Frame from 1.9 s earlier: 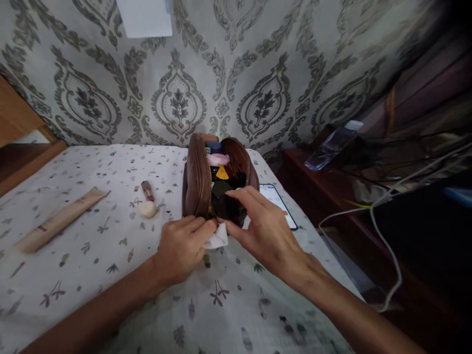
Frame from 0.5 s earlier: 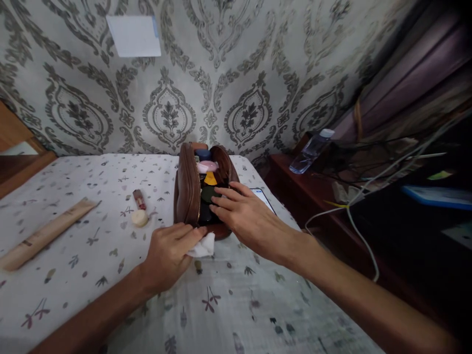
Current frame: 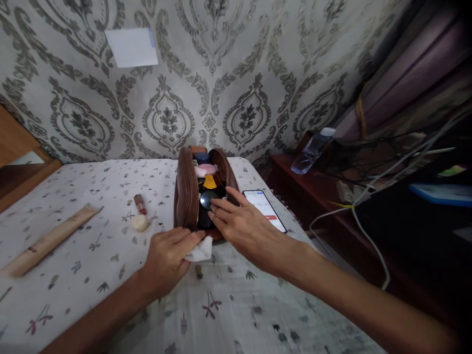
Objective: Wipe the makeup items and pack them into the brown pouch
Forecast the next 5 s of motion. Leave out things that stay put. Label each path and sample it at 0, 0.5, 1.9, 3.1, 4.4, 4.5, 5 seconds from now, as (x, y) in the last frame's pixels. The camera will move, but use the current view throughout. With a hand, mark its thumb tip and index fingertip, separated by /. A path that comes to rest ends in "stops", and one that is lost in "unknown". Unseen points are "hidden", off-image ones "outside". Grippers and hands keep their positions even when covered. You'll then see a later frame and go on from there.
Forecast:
white wipe: (201, 251) (195, 258) (136, 210) (189, 264) (166, 258) (181, 268) (170, 252)
small reddish lip gloss tube: (140, 205) (140, 205) hidden (193, 283) (178, 291) (187, 297) (177, 302)
left hand: (189, 240)/(205, 237) (180, 254)/(203, 233) (136, 195)/(131, 188) (186, 270)/(185, 262) (166, 248)/(180, 262) (180, 268)/(188, 256) (171, 244)/(186, 259)
right hand: (224, 227)/(208, 222) (230, 221)/(210, 214) (189, 285)/(172, 289) (187, 287)/(183, 288) (175, 299)/(177, 286) (180, 295)/(182, 286) (173, 320)/(178, 300)

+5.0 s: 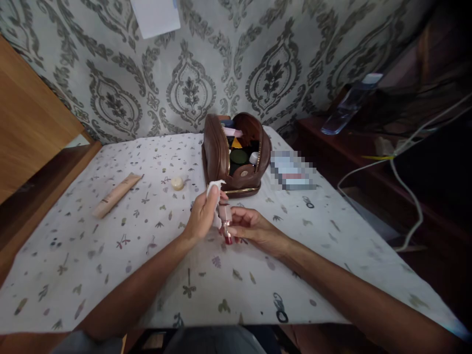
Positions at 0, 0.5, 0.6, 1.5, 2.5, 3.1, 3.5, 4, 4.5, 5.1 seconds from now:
white wipe: (215, 193) (228, 210) (222, 209) (230, 190) (225, 167) (227, 164) (226, 165) (217, 168) (213, 163) (200, 175)
small reddish lip gloss tube: (226, 222) (244, 209) (241, 214) (284, 180) (247, 144) (240, 144) (238, 145) (236, 156) stops
left hand: (217, 184)/(226, 201) (234, 197)/(235, 203) (228, 194)/(227, 211) (231, 187)/(237, 180) (220, 167)/(226, 159) (220, 163)/(229, 156) (219, 164)/(230, 157) (211, 170)/(215, 151) (213, 163)/(209, 154) (202, 169)/(199, 166)
right hand: (226, 229)/(224, 224) (233, 220)/(237, 207) (235, 219)/(236, 208) (273, 184)/(274, 186) (248, 148)/(248, 144) (242, 144)/(241, 145) (240, 146)/(242, 151) (239, 158)/(241, 161) (236, 152)/(231, 156) (249, 160)/(244, 163)

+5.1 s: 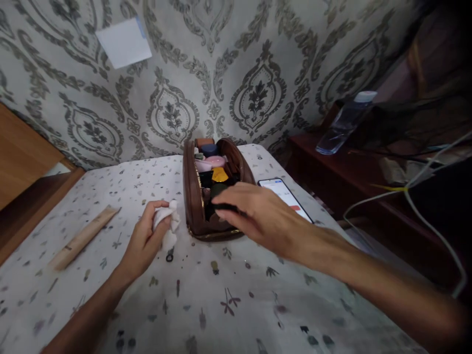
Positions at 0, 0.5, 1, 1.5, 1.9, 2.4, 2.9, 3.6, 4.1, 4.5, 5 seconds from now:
white wipe: (168, 221) (130, 235) (154, 245) (149, 266) (169, 283) (150, 297) (170, 278) (163, 297) (157, 313) (203, 248) (209, 243)
round cream-colored makeup container: (153, 222) (153, 222) (159, 242) (167, 272) (166, 278) (165, 285) (181, 272) (160, 298) (171, 289) (249, 200) (220, 203)
left hand: (170, 215)/(170, 207) (132, 229)/(137, 220) (159, 246)/(159, 240) (152, 257)/(158, 274) (176, 281)/(176, 278) (157, 260)/(171, 276) (176, 284)/(182, 266) unknown
right hand: (220, 209)/(216, 212) (205, 266)/(193, 268) (169, 260)/(166, 259) (151, 305)/(159, 275) (177, 286)/(169, 271) (148, 326)/(156, 279) (159, 301)/(173, 281) (147, 339)/(156, 295) (162, 314)/(167, 282) (238, 209)/(250, 192) (219, 211)/(215, 197)

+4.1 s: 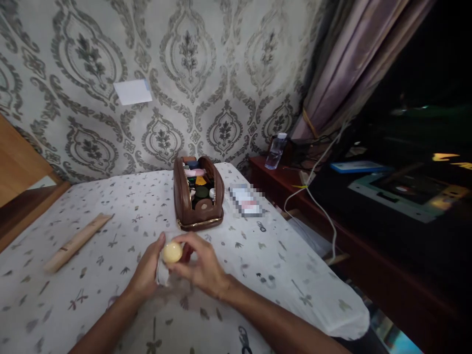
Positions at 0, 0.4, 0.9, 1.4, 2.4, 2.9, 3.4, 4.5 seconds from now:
white wipe: (162, 271) (193, 225) (198, 220) (196, 221) (193, 215) (186, 223) (90, 229) (157, 252)
round cream-colored makeup container: (173, 253) (219, 186) (204, 195) (200, 198) stops
beige cosmetic tube: (78, 242) (78, 242) (78, 242) (78, 242) (78, 242) (78, 242) (84, 232) (150, 279)
left hand: (168, 233)/(170, 253) (197, 216)/(201, 207) (194, 223)/(201, 209) (195, 223)/(200, 208) (192, 216)/(195, 202) (185, 223)/(188, 208) (92, 231)/(85, 224) (148, 254)/(153, 248)
right hand: (169, 263)/(171, 243) (214, 188)/(220, 182) (203, 199)/(201, 190) (198, 204)/(200, 197) (202, 200)/(197, 197) (203, 202)/(200, 198) (187, 237)/(181, 241) (152, 251)/(141, 265)

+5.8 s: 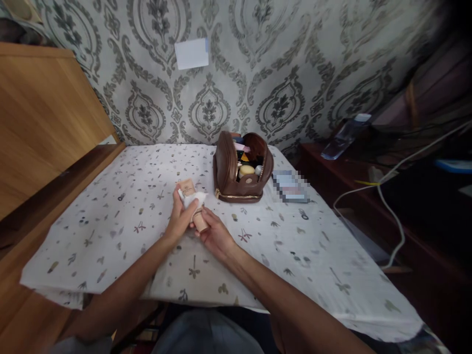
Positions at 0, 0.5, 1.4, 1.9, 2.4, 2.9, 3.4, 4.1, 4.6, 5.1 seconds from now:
white wipe: (192, 200) (194, 202) (198, 208) (171, 197) (162, 204) (197, 210) (167, 208) (182, 202) (173, 204) (156, 201)
beige cosmetic tube: (193, 205) (184, 213) (192, 199) (178, 210) (173, 211) (192, 202) (178, 222) (173, 202) (172, 209) (169, 210)
right hand: (197, 209)/(197, 209) (194, 208)/(189, 218) (200, 205)/(201, 210) (192, 212)/(186, 219) (183, 224)/(186, 219) (201, 209)/(197, 215) (191, 210)/(186, 223) (192, 217)/(190, 208) (189, 224)/(189, 208) (186, 222)/(184, 217)

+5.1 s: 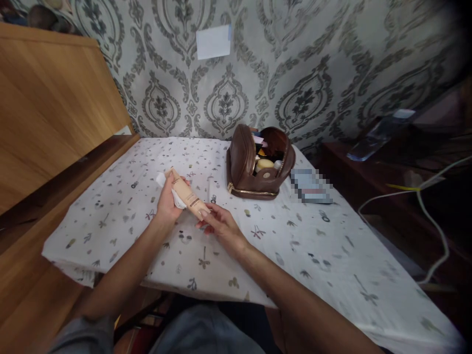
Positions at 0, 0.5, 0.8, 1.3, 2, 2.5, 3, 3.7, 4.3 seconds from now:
white wipe: (170, 189) (166, 184) (195, 206) hidden hidden hidden hidden hidden hidden
beige cosmetic tube: (187, 195) (186, 199) (176, 208) (181, 213) (172, 212) (175, 216) (173, 218) (174, 226) (163, 237)
left hand: (173, 169)/(181, 179) (168, 178)/(168, 171) (194, 196)/(199, 188) (172, 192)/(171, 203) (198, 206)/(199, 212) (143, 188)/(146, 189) (141, 229)/(152, 215) (177, 221)/(179, 226) (151, 226)/(154, 229)
right hand: (200, 211)/(197, 207) (200, 217)/(202, 209) (201, 226)/(200, 219) (202, 228)/(201, 221) (198, 229)/(198, 225) (191, 233)/(192, 224) (190, 235)/(192, 229) (190, 239)/(187, 236) (183, 250)/(181, 240)

